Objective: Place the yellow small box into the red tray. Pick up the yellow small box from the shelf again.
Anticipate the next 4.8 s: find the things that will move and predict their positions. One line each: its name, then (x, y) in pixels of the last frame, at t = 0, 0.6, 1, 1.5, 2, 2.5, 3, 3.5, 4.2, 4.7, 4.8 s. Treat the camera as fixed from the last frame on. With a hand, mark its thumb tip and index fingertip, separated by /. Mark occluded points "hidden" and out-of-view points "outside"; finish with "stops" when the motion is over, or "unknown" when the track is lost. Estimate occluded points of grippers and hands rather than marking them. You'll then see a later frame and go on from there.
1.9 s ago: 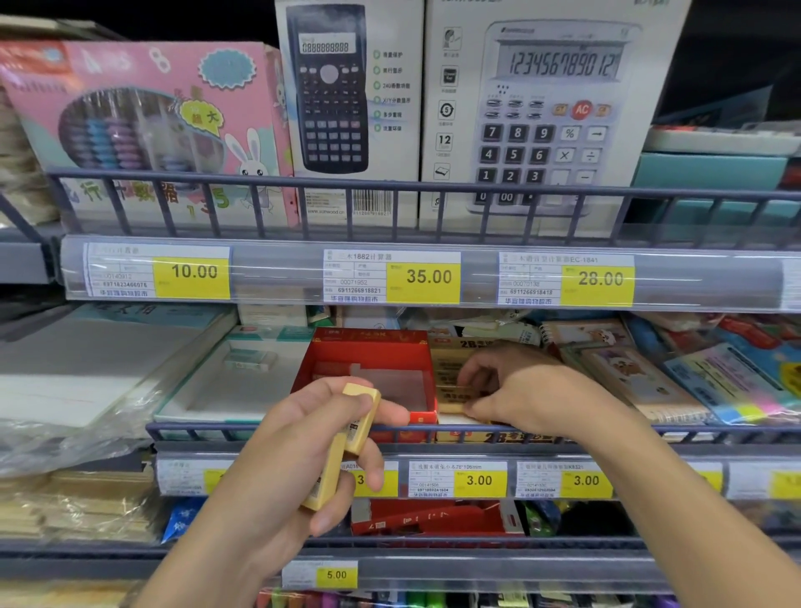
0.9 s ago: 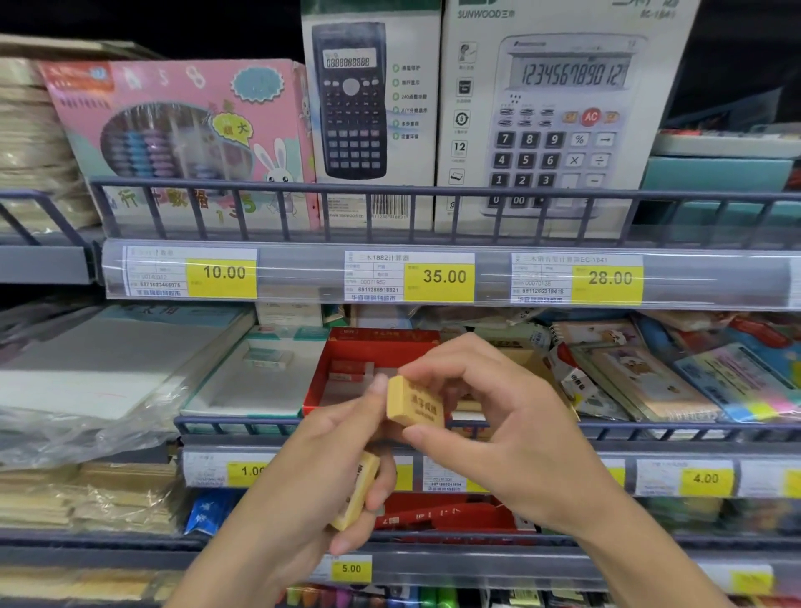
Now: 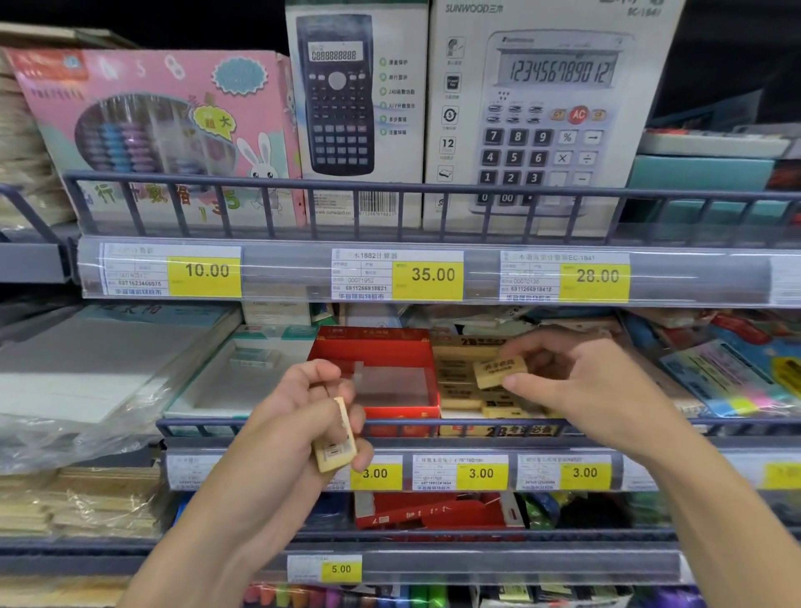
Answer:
small yellow eraser box: (499, 371) (456, 409) (453, 413) hidden hidden hidden (464, 412) (464, 412) (464, 412) hidden hidden
small yellow eraser box: (334, 436) (343, 424) (357, 411) (360, 407) (391, 392) (406, 390) (500, 352) (452, 361) (464, 388) hidden hidden
left hand: (346, 446)/(348, 371) (345, 443)/(352, 357) (378, 417)/(360, 350) (373, 387)/(387, 375) (376, 410)/(379, 371) (391, 417)/(387, 365) (418, 422)/(404, 403) (414, 423)/(406, 410) (384, 456)/(394, 427) outside outside
right hand: (500, 377)/(499, 356) (456, 410)/(462, 400) (456, 410)/(457, 409) (376, 431)/(369, 408) (422, 367)/(403, 381) (430, 420)/(422, 367) (506, 362)/(505, 340) (458, 363)/(455, 355) (512, 433)/(493, 416) outside outside

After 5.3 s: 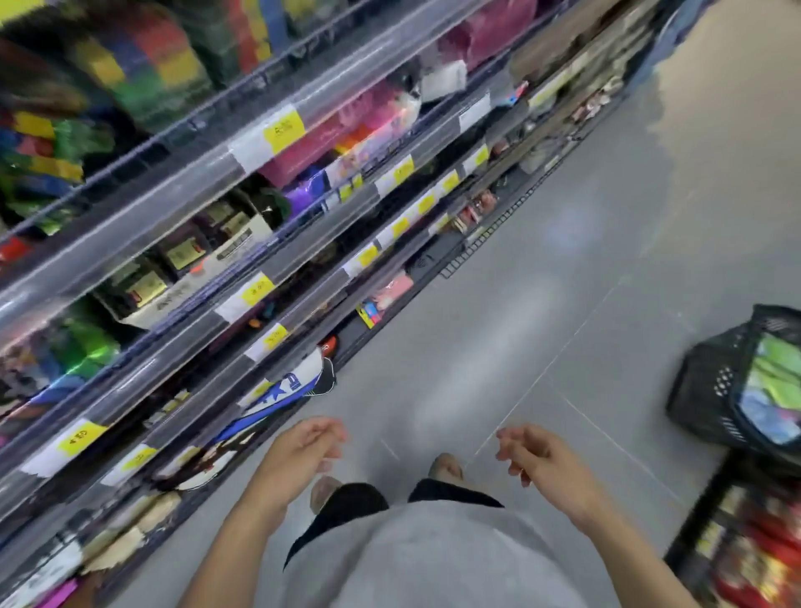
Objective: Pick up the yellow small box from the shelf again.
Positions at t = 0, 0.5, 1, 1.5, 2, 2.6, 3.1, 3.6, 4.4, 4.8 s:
left hand: (336, 430)/(343, 428) (442, 325)/(446, 325) (499, 152)/(502, 153) outside outside outside outside outside outside outside
right hand: (507, 443)/(498, 442) (593, 299)/(583, 297) (634, 196)/(625, 197) outside outside outside outside outside outside outside

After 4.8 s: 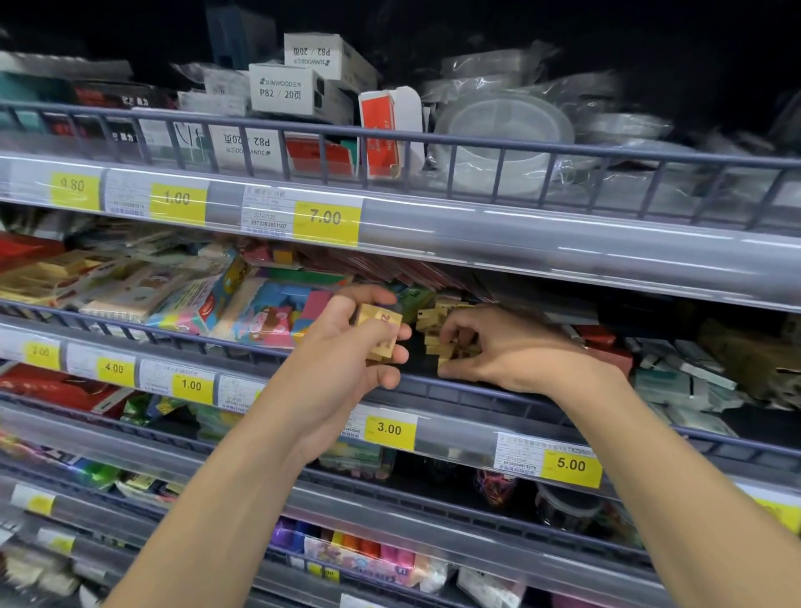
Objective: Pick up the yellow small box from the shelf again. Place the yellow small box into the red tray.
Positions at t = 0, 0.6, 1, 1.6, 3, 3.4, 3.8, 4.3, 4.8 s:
bunch of small yellow eraser boxes: (378, 331) (379, 324) (344, 325) (331, 334) (337, 337) (342, 333) (343, 338) (340, 340) (246, 473)
small yellow eraser box: hidden hidden (473, 375) (473, 375) (473, 375) (473, 375) (473, 375) (469, 357) (376, 489)
left hand: (391, 329)/(395, 306) (403, 295)/(393, 297) (380, 321)/(369, 315) (352, 308)/(352, 306) (361, 318)/(353, 307) (368, 308)/(364, 302) (373, 314)/(361, 311) (369, 315)/(358, 312) (269, 443)/(266, 437)
right hand: (436, 371)/(439, 344) (400, 343)/(397, 308) (426, 322)/(423, 306) (420, 339)/(410, 311) (409, 328)/(415, 314) (370, 340)/(367, 329) (453, 357)/(441, 340) (446, 366)/(446, 357) (374, 490)/(369, 468)

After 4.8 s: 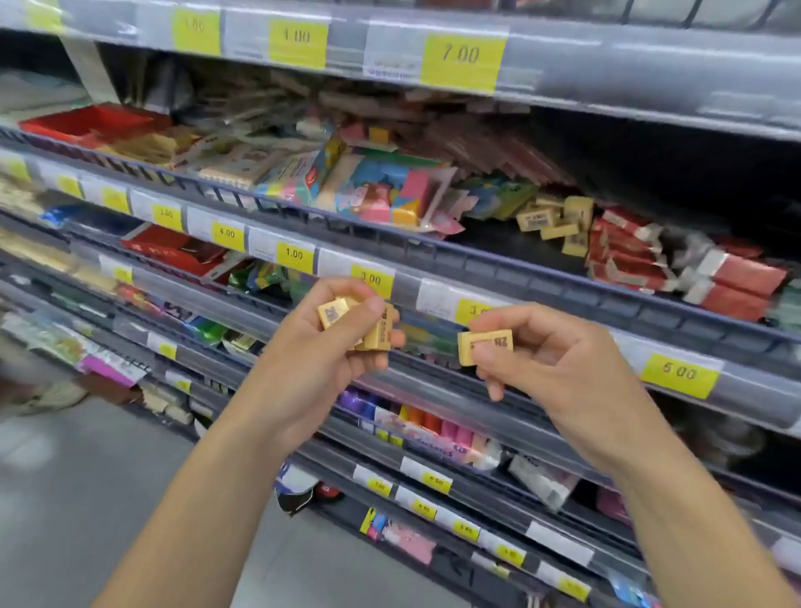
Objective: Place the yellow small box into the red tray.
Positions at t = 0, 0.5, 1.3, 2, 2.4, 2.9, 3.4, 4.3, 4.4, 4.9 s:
bunch of small yellow eraser boxes: (355, 323) outside outside outside outside outside outside outside outside (1, 88)
small yellow eraser box: (486, 347) outside outside (15, 531) outside outside outside (152, 129) (160, 132) (199, 151)
left hand: (378, 300)/(373, 296) outside outside outside outside outside outside outside outside (3, 74)/(22, 77)
right hand: (478, 352)/(473, 334) outside outside (6, 540)/(12, 533) outside outside outside (153, 138)/(161, 119) (163, 141)/(164, 123) (191, 153)/(208, 148)

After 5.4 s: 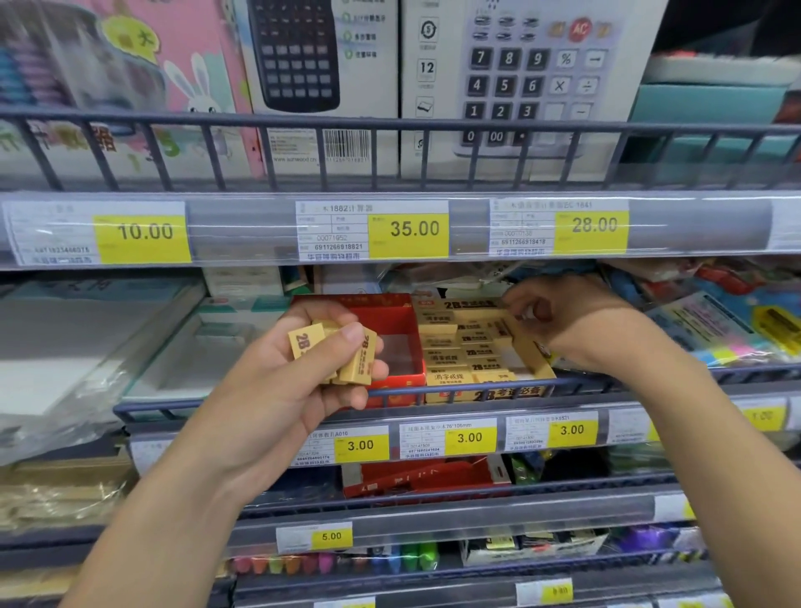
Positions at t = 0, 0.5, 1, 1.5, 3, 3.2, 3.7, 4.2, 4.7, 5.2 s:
bunch of small yellow eraser boxes: (333, 352) (343, 371) (322, 388) (326, 384) (344, 385) (346, 384) (314, 386) (320, 373) (334, 361) (338, 361)
small yellow eraser box: (358, 356) (376, 376) (383, 366) (447, 339) hidden hidden hidden hidden hidden hidden
small yellow eraser box: hidden hidden (345, 416) (350, 405) (369, 393) (374, 391) (376, 382) (516, 331) (527, 363) (525, 373)
small yellow eraser box: hidden hidden hidden hidden hidden hidden (329, 368) (335, 360) (349, 348) (353, 348)
left hand: (360, 333)/(359, 322) (377, 344)/(383, 334) (368, 372)/(370, 349) (369, 369)/(369, 348) (379, 362)/(390, 341) (382, 364)/(394, 344) (368, 377)/(368, 357) (372, 377)/(370, 347) (387, 368)/(384, 337) (391, 365)/(387, 336)
right hand: (519, 319)/(500, 302) (377, 402)/(372, 348) (383, 372)/(369, 320) (446, 365)/(442, 319) (458, 344)/(449, 319) (377, 432)/(361, 346) (382, 410)/(378, 339) (516, 356)/(505, 319) (521, 363)/(520, 355) (530, 367)/(519, 363)

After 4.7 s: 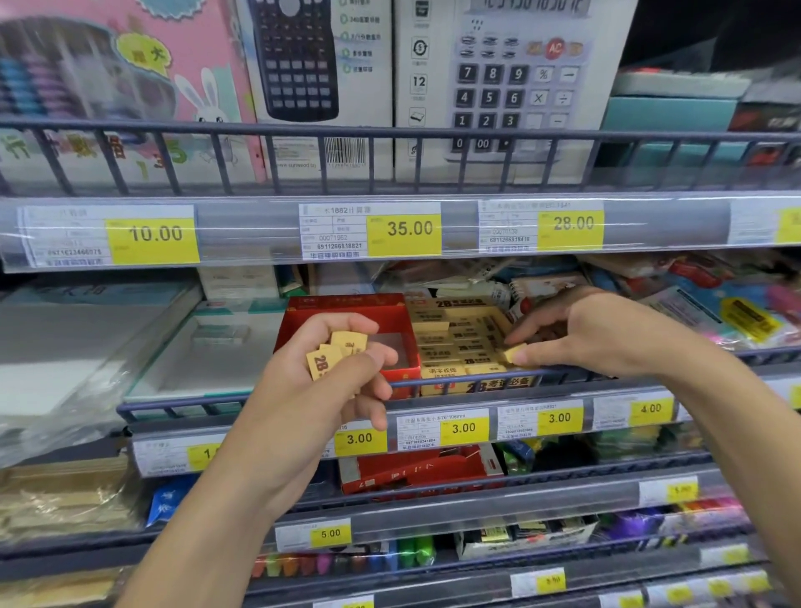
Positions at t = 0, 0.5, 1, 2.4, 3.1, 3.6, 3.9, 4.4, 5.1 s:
bunch of small yellow eraser boxes: (335, 355) (339, 354) (347, 355) (335, 385) (324, 379) (337, 406) (337, 420) (337, 367) (372, 365)
small yellow eraser box: (516, 355) (514, 364) (516, 366) (492, 368) hidden hidden hidden hidden hidden
small yellow eraser box: (349, 342) (352, 342) (361, 344) (420, 360) (432, 339) hidden hidden hidden hidden
small yellow eraser box: hidden hidden hidden (331, 385) (325, 379) (355, 383) (361, 391) (390, 347) (451, 335)
left hand: (386, 360)/(382, 331) (389, 357)/(384, 331) (391, 360)/(388, 332) (384, 376)/(389, 363) (340, 370)/(351, 349) (346, 341)/(378, 368) (350, 342)/(387, 378) (373, 340)/(397, 358) (415, 348)/(435, 369)
right hand: (510, 355)/(509, 348) (518, 359)/(508, 355) (528, 347)/(501, 366) (443, 373)/(428, 353) (436, 337)/(432, 327) (387, 378)/(365, 348) (383, 382)/(368, 362) (397, 370)/(401, 323) (443, 345)/(416, 311)

